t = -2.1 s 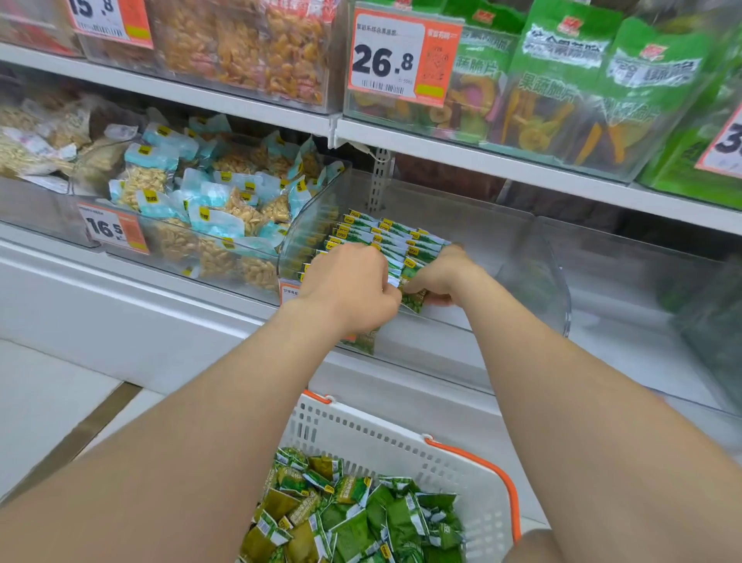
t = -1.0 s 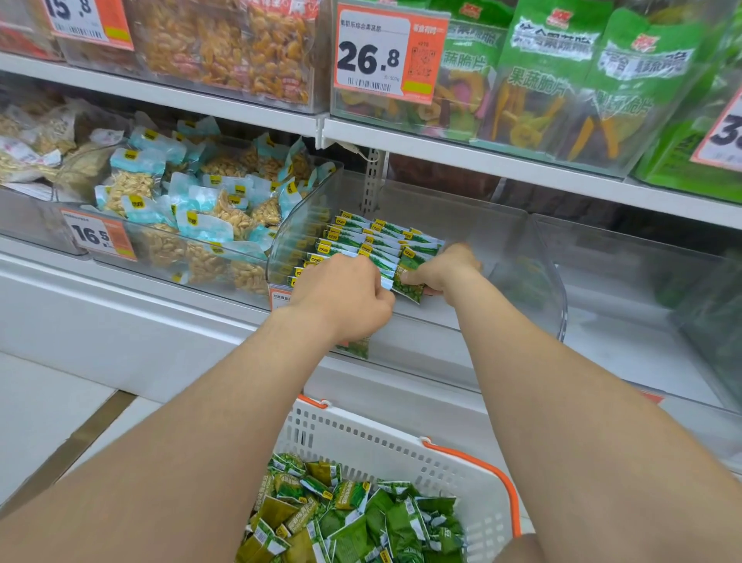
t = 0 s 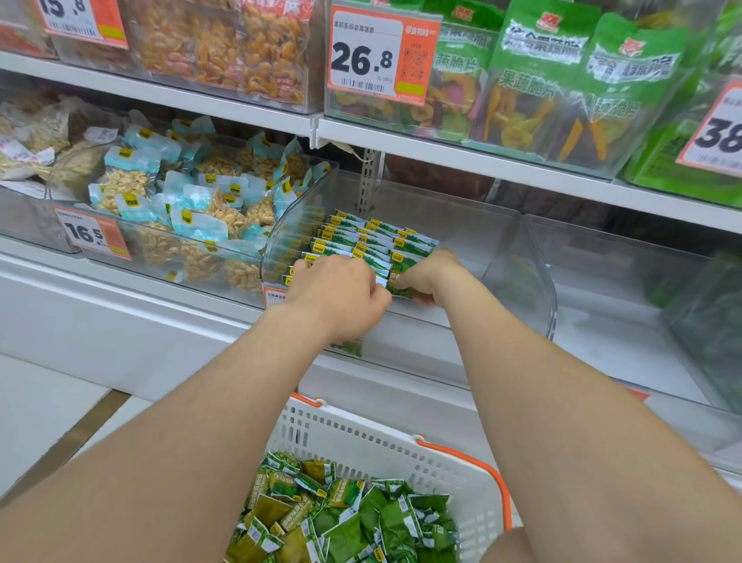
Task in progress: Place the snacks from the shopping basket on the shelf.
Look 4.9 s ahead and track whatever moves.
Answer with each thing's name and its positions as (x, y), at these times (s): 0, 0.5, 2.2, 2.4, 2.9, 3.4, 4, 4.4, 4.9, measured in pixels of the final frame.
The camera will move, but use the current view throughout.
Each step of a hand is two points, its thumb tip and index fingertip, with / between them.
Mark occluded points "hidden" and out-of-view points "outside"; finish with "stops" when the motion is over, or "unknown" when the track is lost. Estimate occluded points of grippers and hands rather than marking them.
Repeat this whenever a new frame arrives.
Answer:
small green snack packet: (402, 276) (418, 283) stops
small green snack packet: hidden hidden hidden (338, 562) (382, 408) (392, 354) (422, 277) (408, 285) (400, 279)
left hand: (372, 284)/(355, 307) (375, 272)/(363, 287) outside (327, 542)/(325, 559) (367, 395)/(378, 416) (356, 340)/(368, 369) (385, 293)/(371, 294) (387, 293)/(370, 305) (389, 294)/(366, 311)
right hand: (389, 283)/(426, 269) (434, 272)/(441, 271) unknown

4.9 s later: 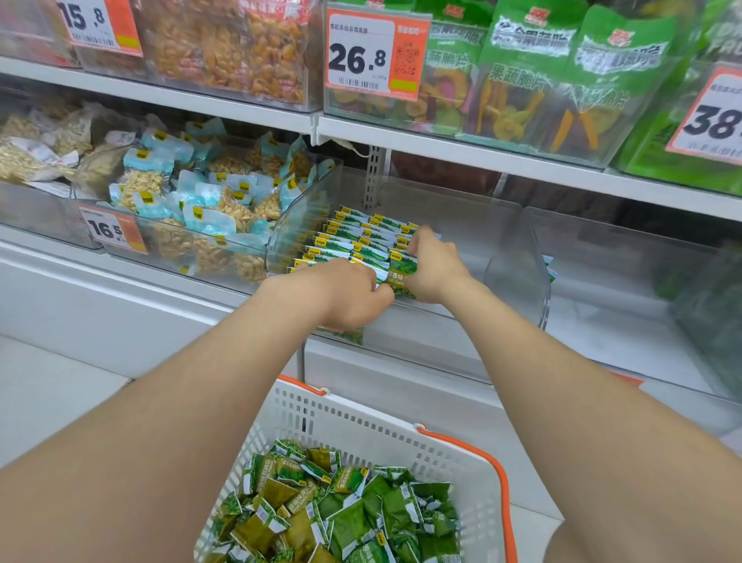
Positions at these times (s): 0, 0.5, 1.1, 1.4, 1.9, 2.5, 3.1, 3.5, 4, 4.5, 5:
small green snack packet: (401, 272) (414, 288) stops
small green snack packet: hidden hidden hidden hidden hidden (388, 409) (411, 288) (410, 282) (405, 277) (401, 278) (409, 291)
left hand: (387, 284)/(366, 301) (365, 266)/(359, 262) (327, 456)/(333, 450) outside/(321, 549) outside (372, 386)/(375, 408) (331, 312)/(352, 308) (355, 331)/(371, 299) (350, 328)/(369, 298) (350, 329)/(370, 298) (302, 346)/(319, 330)
right hand: (414, 278)/(414, 254) (435, 266)/(416, 263) (388, 473)/(402, 478) (390, 478)/(400, 487) (370, 467)/(370, 465) (401, 436)/(401, 409) (409, 277)/(413, 269) (408, 289)/(431, 273) (395, 289)/(424, 266) (399, 289)/(420, 265) (358, 348)/(357, 363)

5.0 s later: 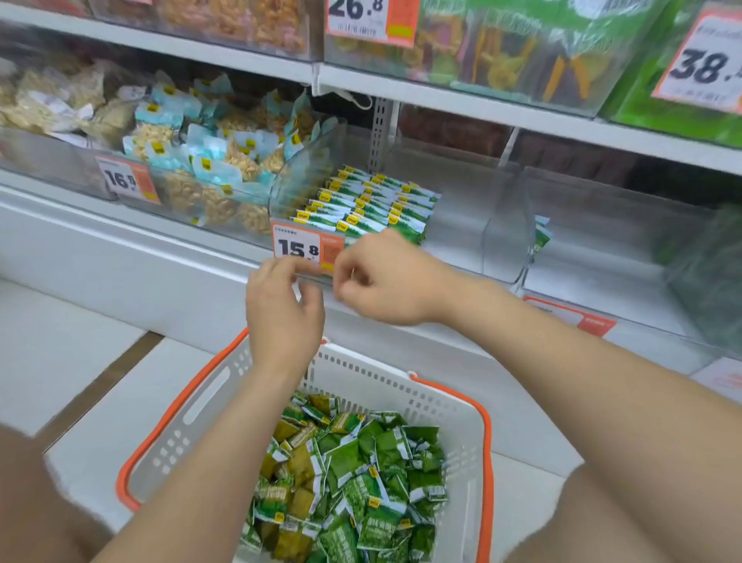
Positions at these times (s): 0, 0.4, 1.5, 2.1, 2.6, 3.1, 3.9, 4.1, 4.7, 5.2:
small green snack packet: hidden hidden (337, 341) (377, 277) (417, 211) (397, 244) stops
left hand: (302, 286)/(317, 272) (264, 451)/(280, 446) (338, 335)/(327, 338) (377, 297)/(362, 257) (383, 225)/(385, 198) (374, 225)/(370, 243) (356, 217)/(351, 231) (369, 220)/(362, 221) (339, 405)/(338, 413) (323, 455)/(359, 441)
right hand: (351, 283)/(349, 298) (333, 393)/(335, 398) (369, 332)/(386, 334) (376, 272)/(387, 268) (429, 195)/(425, 213) (397, 243)/(414, 239) (404, 244)/(425, 235) (415, 218)/(407, 221) (387, 419)/(396, 423) (381, 396)/(384, 398)

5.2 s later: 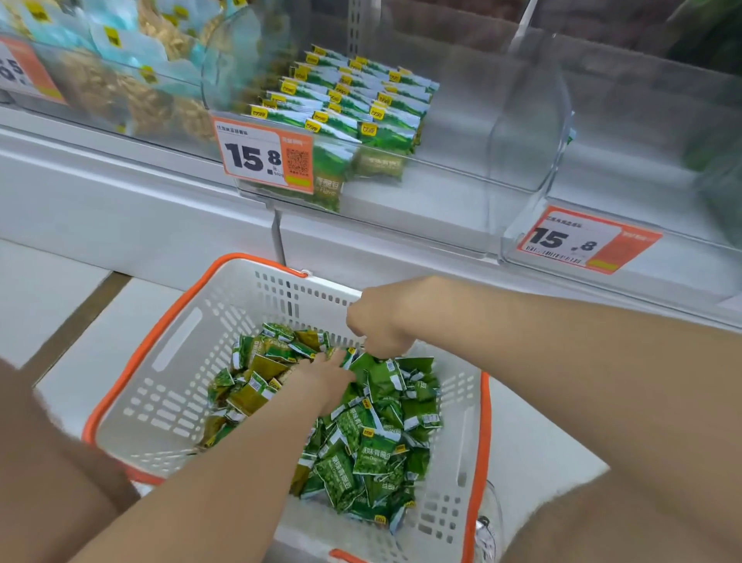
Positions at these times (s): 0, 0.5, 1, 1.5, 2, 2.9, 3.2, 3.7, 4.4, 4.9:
small green snack packet: hidden hidden (360, 368) (365, 275) (355, 191) (377, 152) (381, 151) (380, 158) stops
left hand: (314, 389)/(351, 373) (308, 371)/(324, 365) (342, 331)/(355, 340) (372, 202)/(371, 213) (328, 141)/(348, 152) (317, 173)/(348, 136) (326, 177)/(335, 149) (340, 159)/(334, 94) (296, 375)/(300, 376) (284, 430)/(312, 408)
right hand: (372, 331)/(375, 332) (366, 315)/(359, 310) (403, 302)/(406, 305) (373, 269)/(389, 265) (350, 180)/(369, 190) (383, 143)/(401, 123) (381, 152)/(410, 140) (414, 97)/(413, 104) (358, 367)/(363, 377) (335, 342)/(337, 348)

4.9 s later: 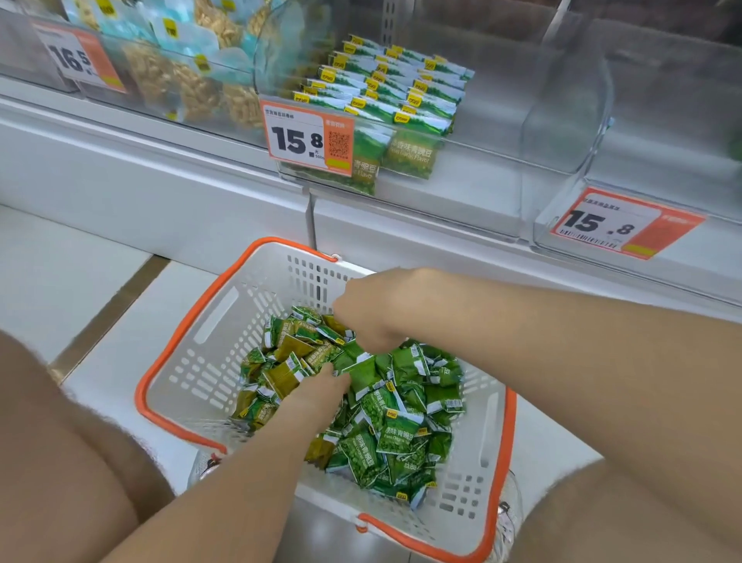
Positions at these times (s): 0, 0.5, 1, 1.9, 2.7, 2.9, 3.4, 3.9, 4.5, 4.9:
small green snack packet: hidden (381, 302) (411, 219) (418, 157) (411, 158) stops
small green snack packet: hidden hidden hidden hidden hidden hidden hidden (339, 387) (382, 239) (396, 193)
left hand: (311, 407)/(338, 388) (373, 302)/(389, 285) (396, 242)/(380, 227) (351, 196)/(374, 117) (332, 185)/(342, 140) (342, 268)/(354, 258) (305, 410)/(320, 396) (329, 371)/(339, 381) (342, 216)/(354, 227) (334, 161)/(345, 152)
right hand: (367, 320)/(369, 325) (405, 268)/(405, 273) (423, 224)/(441, 226) (432, 151)/(449, 135) (401, 137)/(422, 160) (388, 289)/(383, 281) (359, 346)/(360, 346) (359, 319)/(358, 323) (397, 265)/(387, 245) (380, 193)/(391, 189)

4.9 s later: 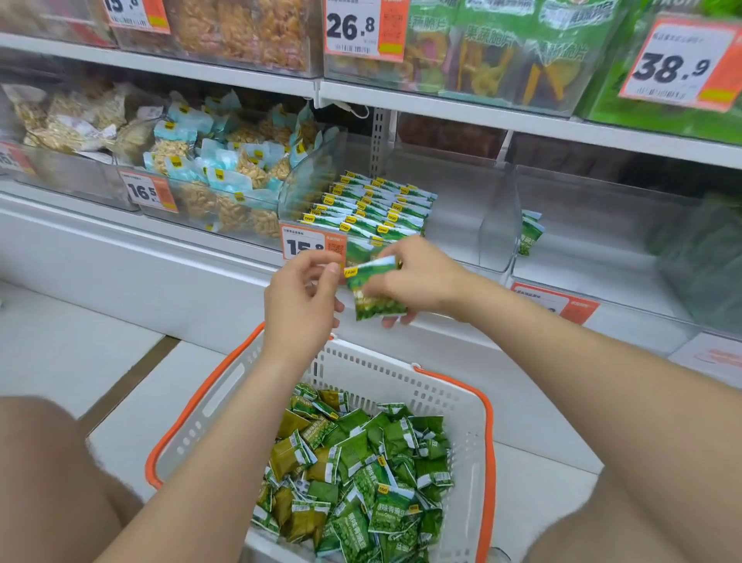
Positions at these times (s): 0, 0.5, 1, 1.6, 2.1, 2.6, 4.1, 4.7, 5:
small green snack packet: (376, 288) (403, 214) (387, 266) stops
small green snack packet: hidden hidden hidden hidden hidden hidden (415, 184) (446, 207) (444, 212)
left hand: (332, 266)/(340, 260) (351, 271)/(367, 236) (337, 250)/(360, 239) (332, 270)/(358, 241) (307, 410)/(320, 407) (291, 466)/(300, 446) (405, 185)/(386, 202) (400, 243)/(423, 225) (406, 242)/(420, 224)
right hand: (365, 289)/(373, 285) (396, 216)/(406, 201) (391, 261)/(406, 254) (404, 219)/(395, 233) (365, 393)/(370, 402) (339, 371)/(340, 371) (416, 190)/(412, 197) (453, 208)/(470, 196) (458, 212)/(461, 205)

